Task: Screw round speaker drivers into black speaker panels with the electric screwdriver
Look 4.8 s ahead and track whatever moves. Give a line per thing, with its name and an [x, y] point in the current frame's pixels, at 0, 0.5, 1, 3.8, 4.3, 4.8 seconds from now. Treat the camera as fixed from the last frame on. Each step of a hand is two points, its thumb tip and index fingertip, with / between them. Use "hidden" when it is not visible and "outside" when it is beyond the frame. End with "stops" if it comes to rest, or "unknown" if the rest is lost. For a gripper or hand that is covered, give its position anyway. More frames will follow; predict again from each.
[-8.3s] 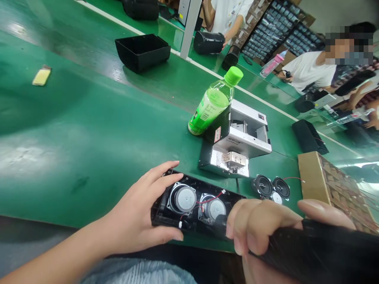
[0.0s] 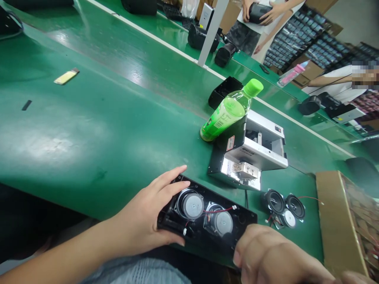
black electric screwdriver: [278, 272] [290, 278] [288, 282] hidden hidden outside
right hand: outside/[257, 264] [323, 278]/outside outside unknown

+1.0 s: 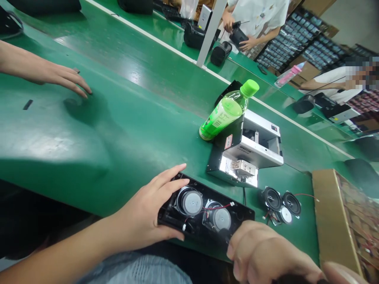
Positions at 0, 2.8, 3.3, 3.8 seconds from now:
black electric screwdriver: [281, 270] hidden hidden outside

